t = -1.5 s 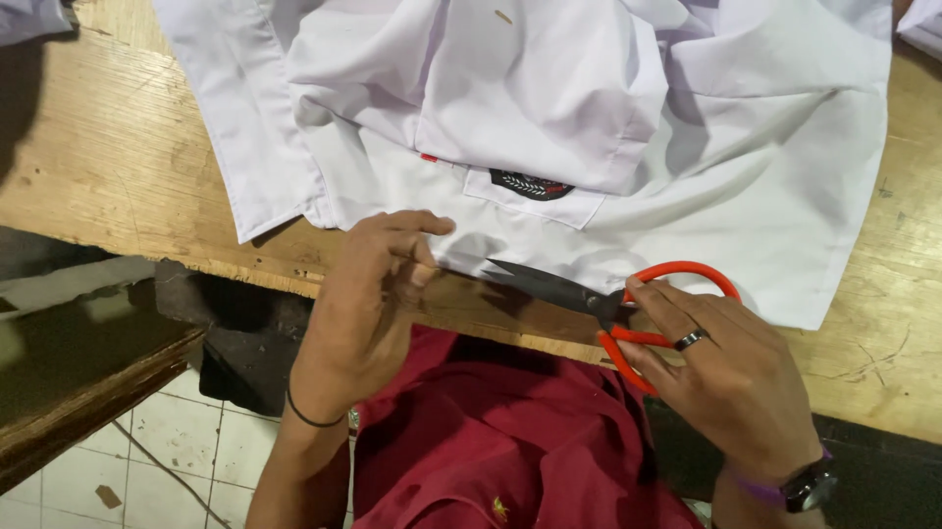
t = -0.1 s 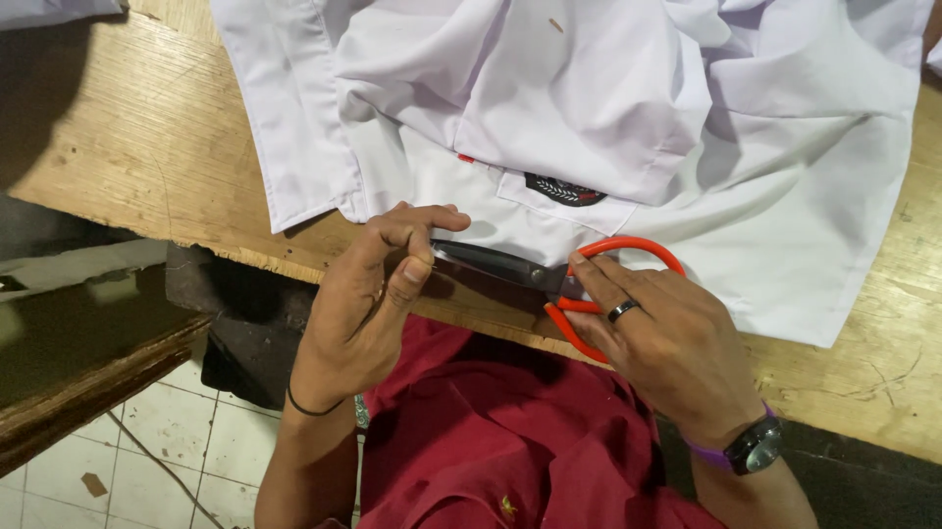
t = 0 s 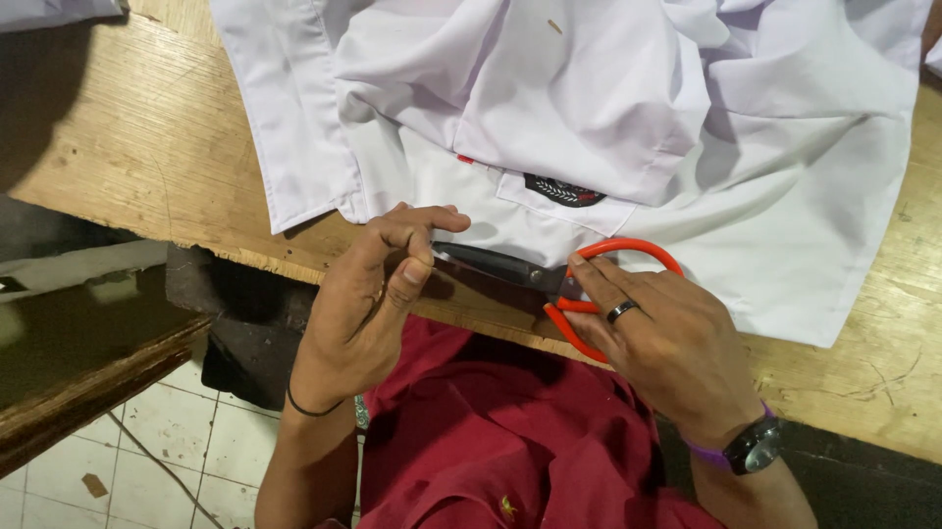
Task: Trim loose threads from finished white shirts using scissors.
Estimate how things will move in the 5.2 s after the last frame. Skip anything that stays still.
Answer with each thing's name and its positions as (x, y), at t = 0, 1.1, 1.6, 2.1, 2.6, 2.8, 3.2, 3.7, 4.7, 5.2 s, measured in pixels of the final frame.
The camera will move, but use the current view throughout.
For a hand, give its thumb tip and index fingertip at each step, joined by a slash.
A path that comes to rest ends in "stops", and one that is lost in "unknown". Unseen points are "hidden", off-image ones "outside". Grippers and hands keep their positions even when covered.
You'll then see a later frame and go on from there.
red-handled scissors: (556, 281) outside outside (884, 427) (791, 418) (786, 412) (780, 403) (776, 398) (923, 520) (800, 429)
white shirt with pocket badge: (574, 140) (702, 161) (702, 161) (653, 149) (658, 145) (661, 145) (663, 146) (658, 146) (676, 165) (659, 159)
left hand: (414, 257)/(424, 272) outside (873, 484)/(927, 492) (700, 336)/(741, 328) (737, 304)/(741, 310) (738, 304)/(743, 314) (745, 304)/(744, 312) (746, 311)/(745, 314) (821, 386)/(908, 384) (723, 321)/(739, 315)
right hand: (570, 315)/(577, 264) outside (922, 501)/outside (875, 440)/(924, 432) (780, 452)/(829, 414) (778, 447)/(822, 406) (774, 441)/(826, 398) (771, 435)/(819, 392) outside (784, 450)/(842, 426)

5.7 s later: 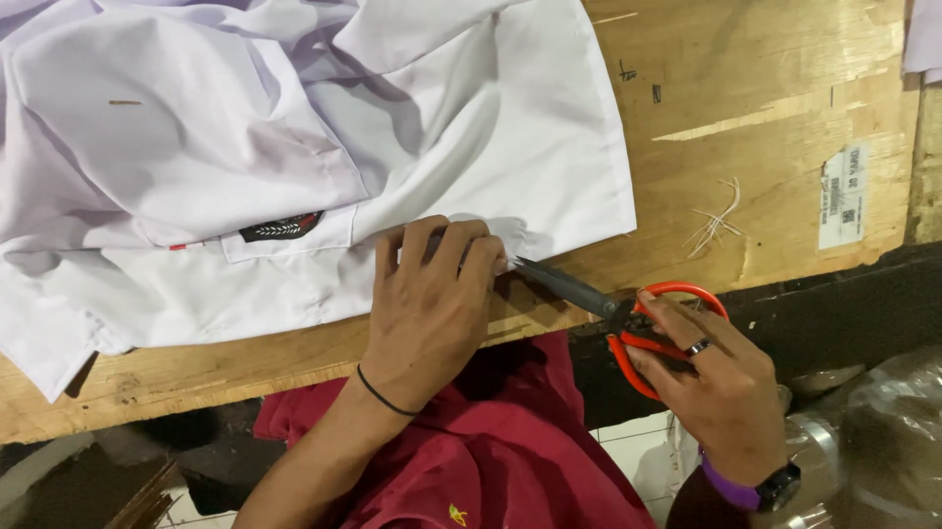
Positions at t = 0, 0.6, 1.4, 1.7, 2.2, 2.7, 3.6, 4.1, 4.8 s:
red-handled scissors: (620, 313) (615, 307) (609, 303) (606, 300) (605, 299) (604, 299) (603, 299) (603, 299) (645, 312)
left hand: (486, 251)/(489, 259) (490, 259)/(497, 261) (491, 257)/(494, 263) (497, 258)/(497, 261) (497, 259)/(497, 249) (498, 257)/(497, 246) (497, 259)/(495, 255) (500, 259)/(493, 262) (396, 274)/(402, 279)
right hand: (630, 347)/(645, 294) (628, 339)/(641, 291) (627, 335)/(637, 288) (623, 333)/(633, 287) (621, 330)/(631, 284) (620, 331)/(631, 284) (621, 329)/(631, 282) (620, 331)/(630, 282) (657, 347)/(674, 298)

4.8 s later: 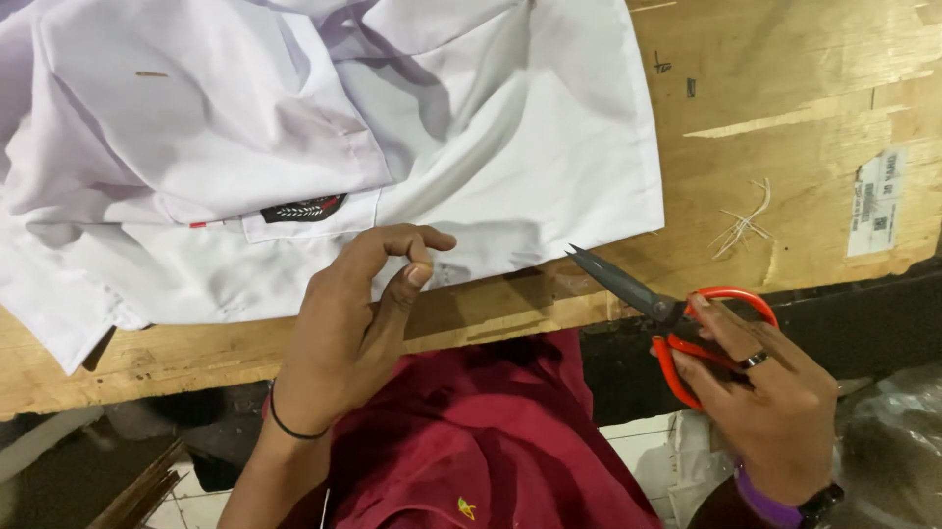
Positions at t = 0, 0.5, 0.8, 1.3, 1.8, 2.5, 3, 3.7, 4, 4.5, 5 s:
red-handled scissors: (667, 313) (560, 311) (547, 308) (545, 308) (821, 328) (755, 309) (558, 321) (549, 315) (551, 319) (542, 314) (537, 312)
white shirt with pocket badge: (316, 144) (290, 152) (283, 153) (275, 156) (313, 151) (313, 151) (280, 153) (264, 155) stops
left hand: (422, 262)/(427, 268) (394, 294)/(404, 303) (401, 299)/(403, 309) (394, 306)/(395, 322) (683, 271)/(692, 263) (456, 245)/(483, 213) (389, 282)/(394, 282) (381, 275)/(382, 284) (375, 280)/(385, 284) (398, 290)/(396, 284) (403, 285)/(397, 284)
right hand: (676, 349)/(699, 300) (589, 342)/(589, 293) (573, 337)/(569, 291) (571, 336)/(570, 295) (794, 360)/(844, 327) (754, 340)/(781, 306) (576, 353)/(580, 301) (568, 350)/(569, 299) (570, 352)/(572, 300) (558, 346)/(562, 298) (552, 343)/(555, 295)

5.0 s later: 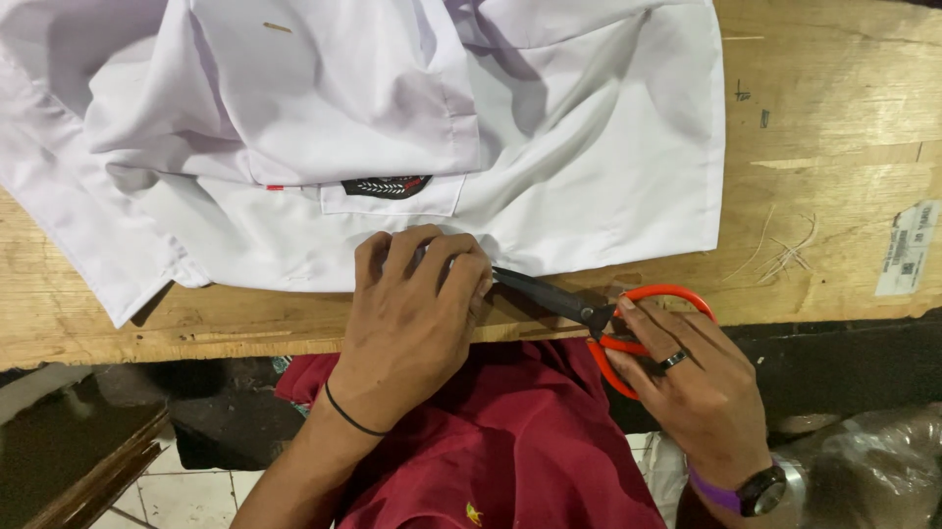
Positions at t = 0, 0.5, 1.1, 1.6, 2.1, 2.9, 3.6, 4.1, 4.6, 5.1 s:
red-handled scissors: (598, 316) (597, 315) (592, 314) (589, 310) (586, 312) (510, 302) (503, 301) stops
left hand: (484, 274)/(478, 272) (484, 271)/(478, 267) (478, 278)/(481, 265) (475, 286)/(479, 271) (472, 280)/(479, 270) (349, 305)/(355, 318) (368, 311)/(374, 325) (372, 321)/(379, 334) (373, 325)/(380, 344) (372, 331)/(378, 347)
right hand: (607, 347)/(622, 300) (609, 345)/(626, 303) (605, 340)/(620, 298) (602, 341)/(617, 298) (597, 340)/(614, 297) (532, 329)/(534, 281) (525, 325)/(525, 287) stops

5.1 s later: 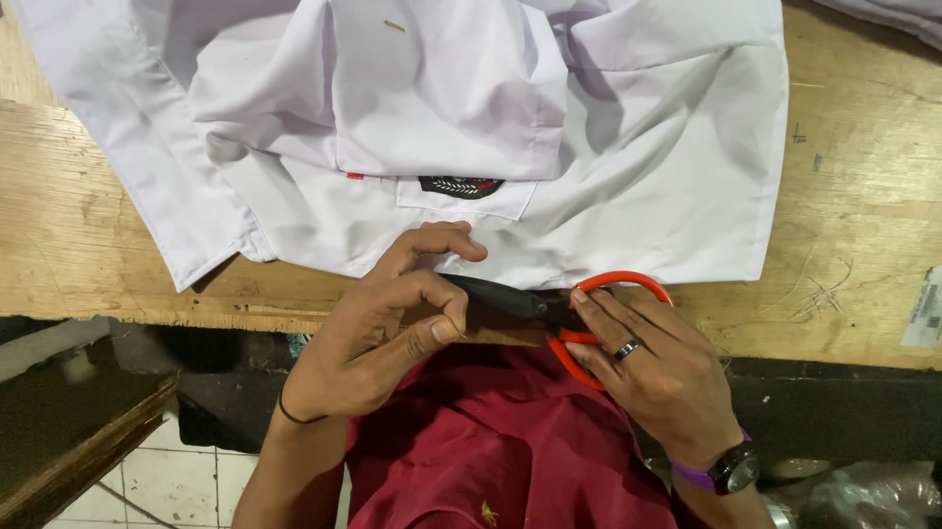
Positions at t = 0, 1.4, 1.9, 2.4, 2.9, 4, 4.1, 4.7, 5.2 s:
red-handled scissors: (555, 312) (548, 309) (728, 309) (914, 470) (909, 436) (728, 233) (682, 227) (680, 224) (679, 236)
white shirt with pocket badge: (449, 123) (452, 124) (450, 120) (450, 120) (450, 120) (450, 120) (448, 106) (414, 78) (403, 74)
left hand: (460, 321)/(460, 337) (459, 322)/(456, 336) (525, 293)/(524, 288) (905, 334)/(906, 340) (825, 365)/(870, 294) (371, 179)/(376, 99) (377, 158)/(416, 112) outside (443, 189)/outside
right hand: (568, 338)/(577, 298) (563, 336)/(568, 295) (729, 335)/(768, 305) (884, 477)/(940, 468) (877, 452)/(932, 436) (669, 282)/(718, 227) (639, 258)/(691, 209) (625, 272)/(689, 213) (643, 274)/(689, 223)

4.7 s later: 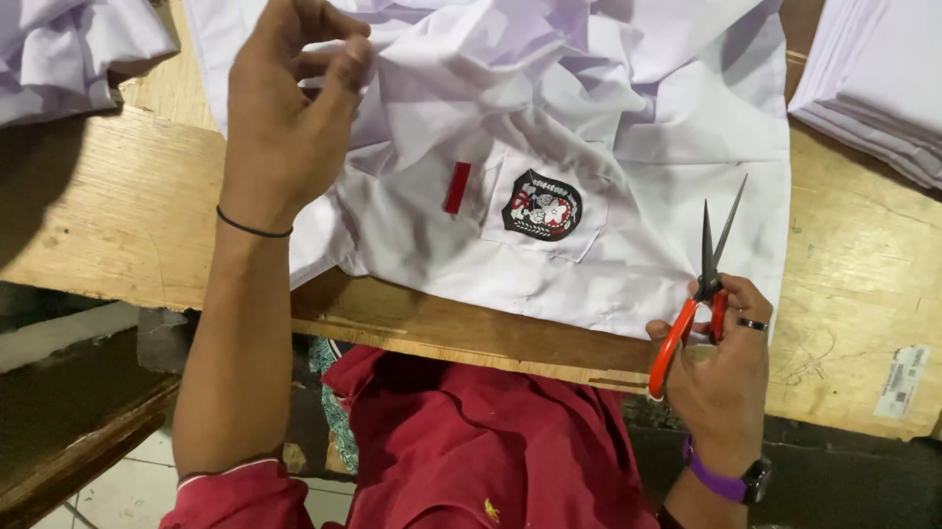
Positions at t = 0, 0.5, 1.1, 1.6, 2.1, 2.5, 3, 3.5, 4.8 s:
red-handled scissors: (708, 288) (706, 297) (689, 319) (781, 357) (737, 306) (700, 274) (703, 282) (705, 272) (710, 265)
white shirt with pocket badge: (515, 147) (515, 146) (505, 132) (523, 126) (512, 119) (497, 120) (488, 124) (485, 118) (485, 115)
left hand: (366, 43)/(353, 34) (522, 236)/(585, 93) (361, 101)/(393, 41) (641, 152)/(676, 155) (649, 156)/(655, 153) (654, 150)/(661, 149) (640, 153)/(653, 150) (653, 159)/(653, 159) (647, 153)/(655, 144)
right hand: (658, 323)/(716, 280) (673, 327)/(714, 288) (643, 361)/(707, 307) (740, 384)/(792, 338) (718, 351)/(763, 297) (689, 314)/(721, 268) (690, 322)/(724, 276) (689, 308)/(728, 265) (705, 298)/(733, 260)

